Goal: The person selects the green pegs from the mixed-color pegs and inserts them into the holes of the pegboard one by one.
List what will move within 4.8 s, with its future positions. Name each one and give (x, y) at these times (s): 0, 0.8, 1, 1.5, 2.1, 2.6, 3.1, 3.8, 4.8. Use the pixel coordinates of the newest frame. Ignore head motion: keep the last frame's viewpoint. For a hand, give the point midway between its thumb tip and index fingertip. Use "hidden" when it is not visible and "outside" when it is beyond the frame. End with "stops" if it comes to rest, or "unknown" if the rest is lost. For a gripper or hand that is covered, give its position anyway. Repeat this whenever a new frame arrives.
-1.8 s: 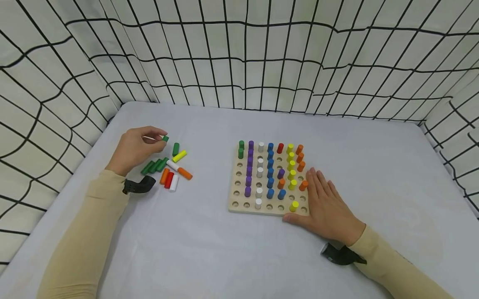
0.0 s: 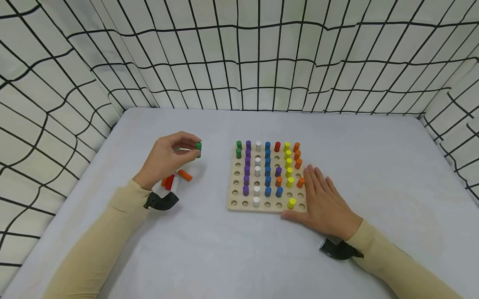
green wooden peg: (198, 149) (223, 158) (226, 158) (233, 157) (236, 159) stops
left hand: (192, 148) (214, 157) (218, 158) (225, 158) (228, 158) (228, 159) (228, 159) (222, 149) (181, 125)

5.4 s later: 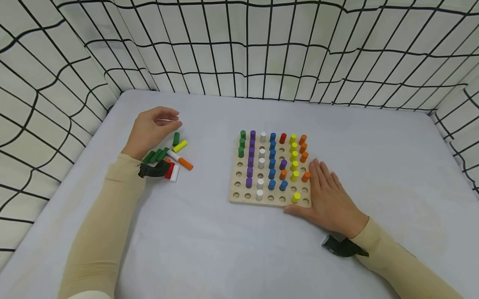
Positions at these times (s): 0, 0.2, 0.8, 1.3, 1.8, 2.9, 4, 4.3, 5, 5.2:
green wooden peg: (176, 139) (176, 139) (176, 139) (179, 137) (179, 137) (183, 131) (219, 151) (228, 156) (240, 159) (240, 159)
left hand: (172, 120) (171, 122) (174, 133) (176, 136) (174, 135) (178, 128) (211, 151) (220, 157) (231, 159) (231, 159)

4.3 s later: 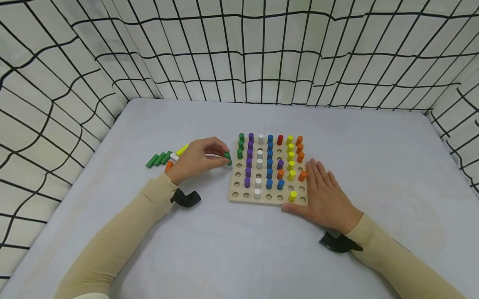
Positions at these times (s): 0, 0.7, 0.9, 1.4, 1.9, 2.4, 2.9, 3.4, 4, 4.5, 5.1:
green wooden peg: (228, 158) (239, 160) stops
green wooden peg: (152, 161) (152, 161) (152, 161) (152, 161) (152, 161) (152, 161) (152, 161) (152, 161) (153, 161) (154, 157) (161, 149)
left hand: (219, 158) (230, 160) (230, 160) (222, 156) (189, 142) (160, 140) (151, 149) (153, 154) (153, 155) (152, 152) (157, 145)

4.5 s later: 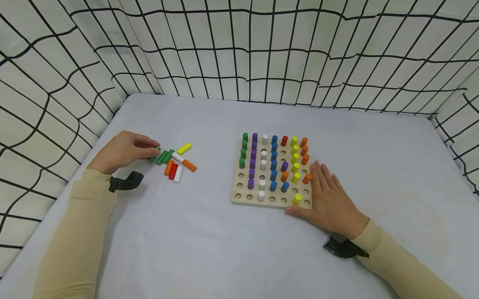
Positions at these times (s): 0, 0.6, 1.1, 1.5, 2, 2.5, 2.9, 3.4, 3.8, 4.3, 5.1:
green wooden peg: (155, 155) (163, 148) (177, 148) (197, 151) (215, 158) (230, 166) (238, 169) stops
left hand: (153, 150) (159, 143) (173, 145) (191, 148) (208, 158) (222, 167) (231, 170) (232, 172) (232, 171) (204, 150) (155, 138)

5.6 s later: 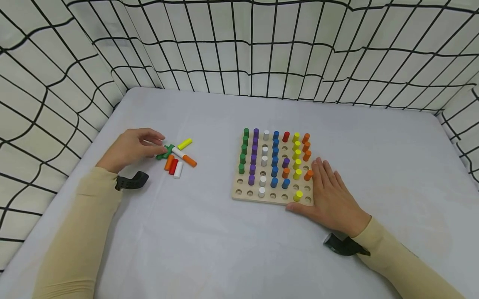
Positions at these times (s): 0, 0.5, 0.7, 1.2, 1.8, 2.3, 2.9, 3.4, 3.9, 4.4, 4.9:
green wooden peg: (161, 154) (162, 153) (163, 153) (162, 149) (166, 144) (178, 145) (202, 151) (220, 162) (234, 172) (240, 177) (239, 177)
left hand: (158, 145) (162, 148) (161, 149) (159, 145) (162, 141) (173, 142) (196, 149) (212, 162) (227, 173) (231, 178) (231, 179)

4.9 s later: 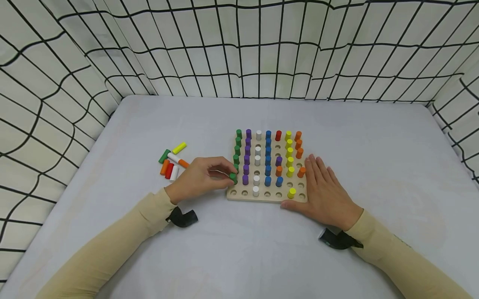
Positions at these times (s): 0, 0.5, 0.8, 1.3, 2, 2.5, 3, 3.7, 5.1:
green wooden peg: (164, 156) (164, 156) (164, 156) (164, 156) (162, 156) (157, 153) (158, 152) (173, 153) (216, 178)
left hand: (225, 180) (207, 168) (182, 152) (159, 145) (156, 152) (152, 154) (153, 154) (167, 153) (207, 178)

